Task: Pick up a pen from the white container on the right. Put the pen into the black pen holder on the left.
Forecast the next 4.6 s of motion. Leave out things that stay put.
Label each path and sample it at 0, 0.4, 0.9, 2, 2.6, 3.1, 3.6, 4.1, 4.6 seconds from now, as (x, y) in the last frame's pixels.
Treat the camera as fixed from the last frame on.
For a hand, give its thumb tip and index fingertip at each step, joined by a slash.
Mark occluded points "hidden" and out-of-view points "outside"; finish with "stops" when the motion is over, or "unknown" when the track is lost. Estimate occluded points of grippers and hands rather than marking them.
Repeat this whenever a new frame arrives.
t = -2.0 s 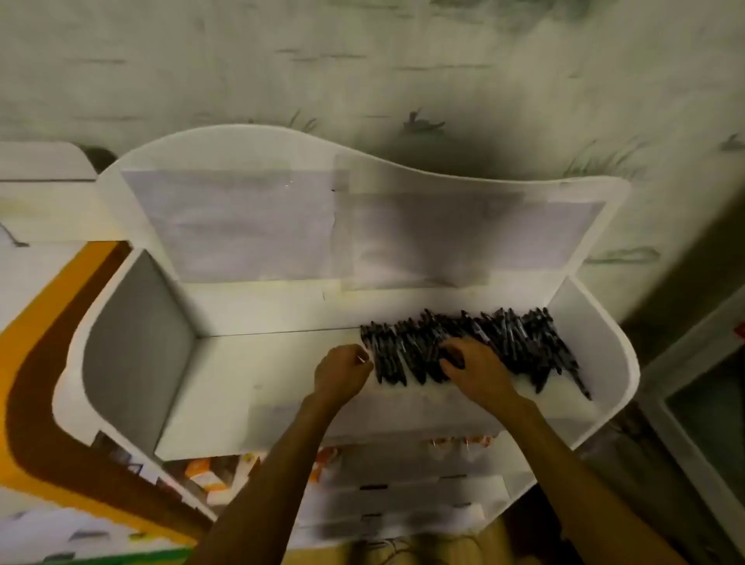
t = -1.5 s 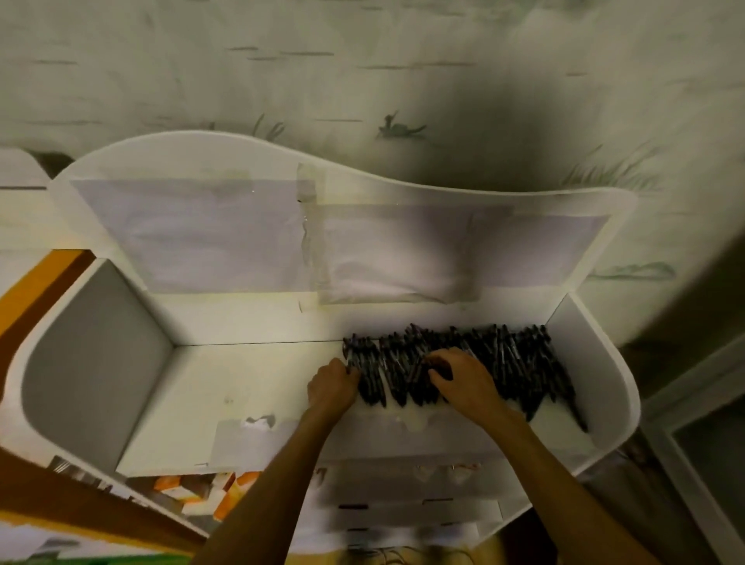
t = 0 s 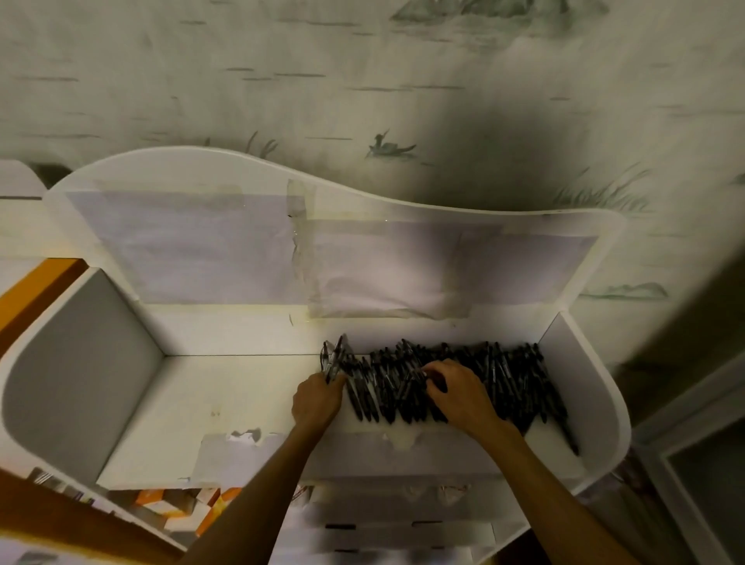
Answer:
bunch of black pens: (333, 361) (343, 372) (339, 362) (329, 343) (324, 353) (339, 369) (224, 362) outside outside
left hand: (340, 372)/(335, 386) (353, 377)/(338, 394) (340, 376)/(332, 385) (339, 369)/(335, 360) (338, 353)/(335, 364) (352, 365)/(350, 375) (254, 364)/(246, 392) outside outside
right hand: (428, 379)/(423, 368) (426, 379)/(419, 368) (427, 377)/(424, 367) (423, 359)/(418, 349) (409, 363)/(403, 353) (410, 365)/(402, 351) (293, 349)/(283, 333) outside outside

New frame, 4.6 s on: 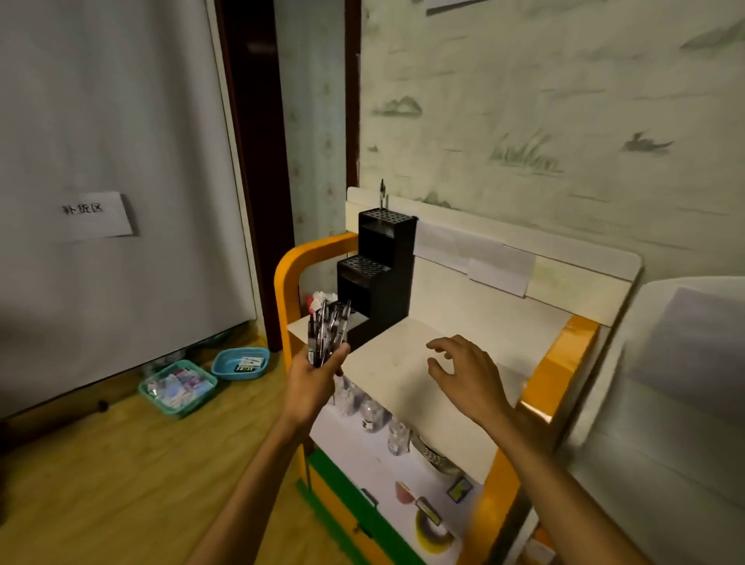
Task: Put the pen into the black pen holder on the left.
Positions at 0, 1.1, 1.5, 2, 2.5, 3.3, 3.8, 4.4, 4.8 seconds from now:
bunch of black pens: (326, 334) (340, 209) (356, 191) (361, 184) (361, 189) (367, 186) stops
left hand: (344, 344)/(343, 357) (348, 218)/(348, 220) (363, 200)/(362, 197) (367, 192)/(371, 190) (363, 197)/(365, 207) (370, 190)/(375, 193) (374, 186)/(378, 190) (367, 185)/(365, 190) (365, 182)/(371, 191)
right hand: (429, 359)/(428, 344) (373, 227)/(370, 220) (375, 191)/(376, 189) (374, 185)/(378, 189) (389, 185)/(392, 187) (389, 193)/(390, 192) (383, 182)/(385, 183) (399, 176)/(402, 178) (393, 181)/(396, 184)

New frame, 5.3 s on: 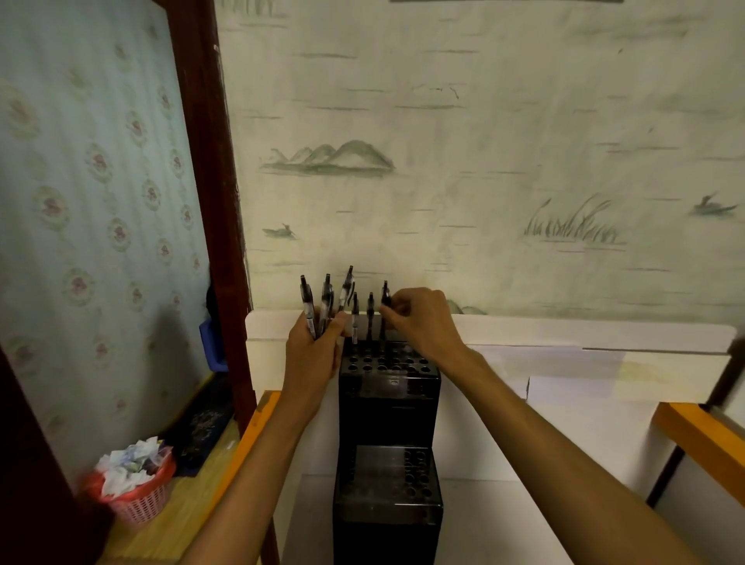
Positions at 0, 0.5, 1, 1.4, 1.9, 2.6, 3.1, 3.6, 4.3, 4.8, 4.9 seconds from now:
bunch of black pens: (325, 306) (337, 307) (346, 311) (326, 311) (330, 307) (359, 303) hidden hidden hidden hidden hidden
black click pen: hidden hidden (391, 300) (414, 301) (399, 315) stops
black click pen: hidden hidden hidden hidden hidden hidden (410, 297) (417, 302) (411, 316) stops
black click pen: hidden hidden hidden hidden hidden hidden (356, 298) (347, 297) (361, 295) (393, 307) (395, 306)
left hand: (340, 312)/(345, 327) (350, 316)/(356, 328) (368, 318)/(371, 316) (346, 311)/(344, 336) (345, 318)/(347, 323) (356, 314)/(368, 318) (359, 307)/(371, 323) (342, 314)/(356, 327) (353, 314)/(366, 320) (390, 320)/(392, 315) (393, 319)/(394, 313)
right hand: (378, 304)/(386, 307) (378, 321)/(387, 323) (394, 288)/(388, 300) (428, 276)/(423, 287) (391, 300)/(398, 310) (404, 286)/(400, 292) (418, 282)/(411, 291) (417, 283)/(417, 289) (404, 314)/(422, 336) (408, 287)/(402, 294) (410, 288)/(404, 295)

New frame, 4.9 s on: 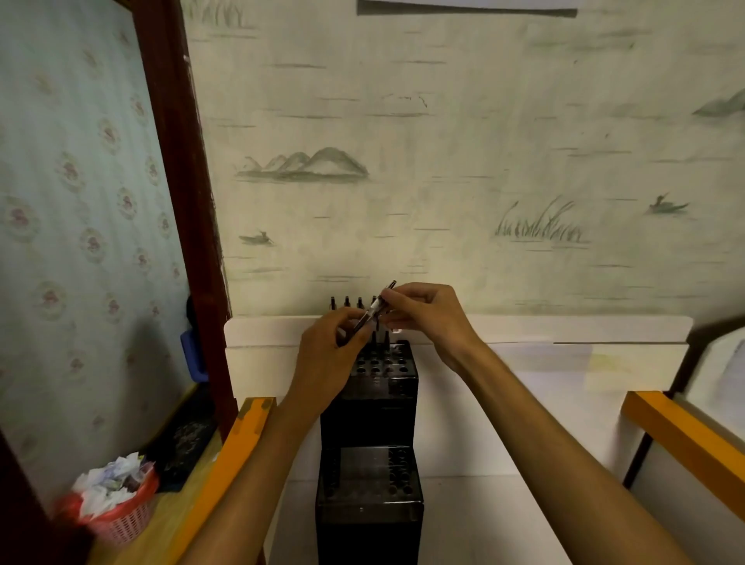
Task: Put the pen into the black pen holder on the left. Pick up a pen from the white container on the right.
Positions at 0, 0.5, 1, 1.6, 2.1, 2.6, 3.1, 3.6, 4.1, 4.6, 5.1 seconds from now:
black click pen: (371, 309) (406, 305) (400, 317) (399, 318) (399, 318) hidden hidden hidden hidden hidden hidden
left hand: (370, 321)/(371, 316) (355, 332)/(351, 324) (350, 345)/(346, 333) (412, 364)/(412, 344) (622, 436)/(620, 402) outside outside outside outside outside outside
right hand: (385, 290)/(380, 297) (412, 277)/(410, 278) (396, 310)/(400, 315) (442, 344)/(445, 332) (664, 434)/(655, 415) outside outside outside outside outside outside

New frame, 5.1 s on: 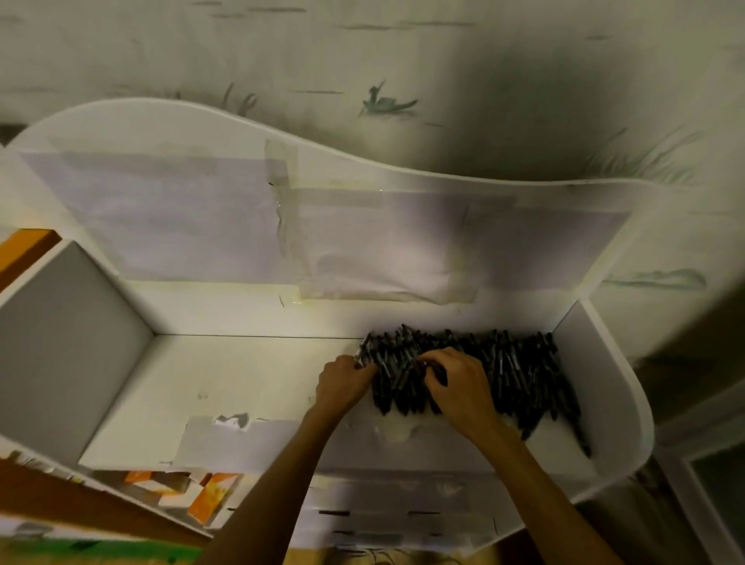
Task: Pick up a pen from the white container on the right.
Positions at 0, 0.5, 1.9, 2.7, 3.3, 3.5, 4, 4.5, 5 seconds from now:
bunch of black pens: (361, 359) (350, 344) (362, 346) (355, 348) (319, 327) (311, 330) (313, 354) (216, 328) outside
left hand: (374, 360)/(364, 379) (353, 356)/(347, 372) (383, 358)/(363, 374) (373, 362)/(350, 371) (337, 348)/(324, 323) (329, 326)/(325, 349) (326, 351)/(326, 373) (239, 342)/(229, 352) outside
right hand: (427, 368)/(421, 359) (435, 368)/(428, 357) (435, 370)/(428, 358) (435, 368)/(426, 357) (425, 363)/(416, 352) (416, 354)/(407, 343) (411, 350)/(400, 342) (296, 316)/(285, 302) outside

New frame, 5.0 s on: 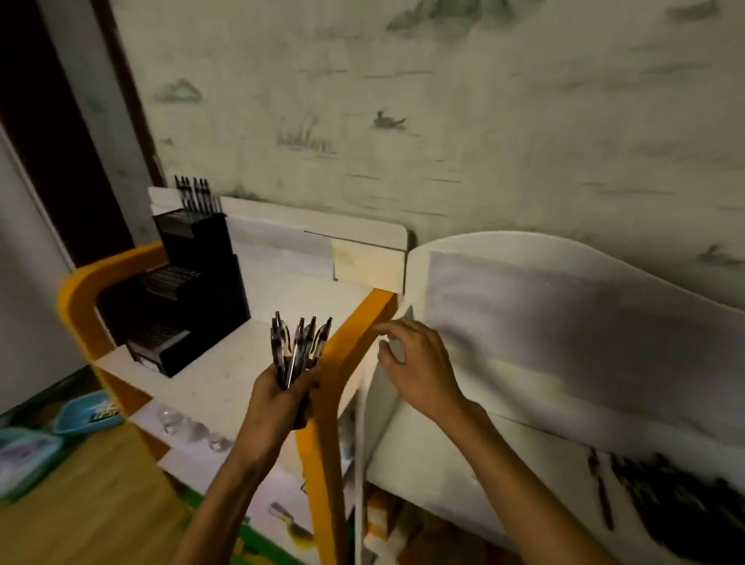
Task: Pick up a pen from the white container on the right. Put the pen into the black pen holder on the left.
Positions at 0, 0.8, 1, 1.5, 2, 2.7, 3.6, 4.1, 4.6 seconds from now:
bunch of black pens: (296, 352) (126, 276) (123, 245) (125, 212) (135, 200) (138, 194) (133, 183) (129, 181) (140, 185)
black click pen: hidden hidden hidden hidden hidden (146, 195) (167, 182) (172, 193) hidden
left hand: (314, 370)/(317, 386) (136, 288)/(141, 297) (134, 257)/(134, 271) (131, 222)/(137, 234) (140, 212)/(142, 213) (143, 205)/(147, 205) (138, 188)/(142, 196) (139, 186)/(134, 192) (151, 196)/(151, 188)
right hand: (380, 343)/(372, 329) (212, 292)/(217, 281) (204, 262)/(209, 253) (187, 233)/(192, 227) (165, 207)/(171, 203) (143, 186)/(150, 197) (162, 174)/(172, 177) (170, 191)/(176, 203) (148, 174)/(156, 183)

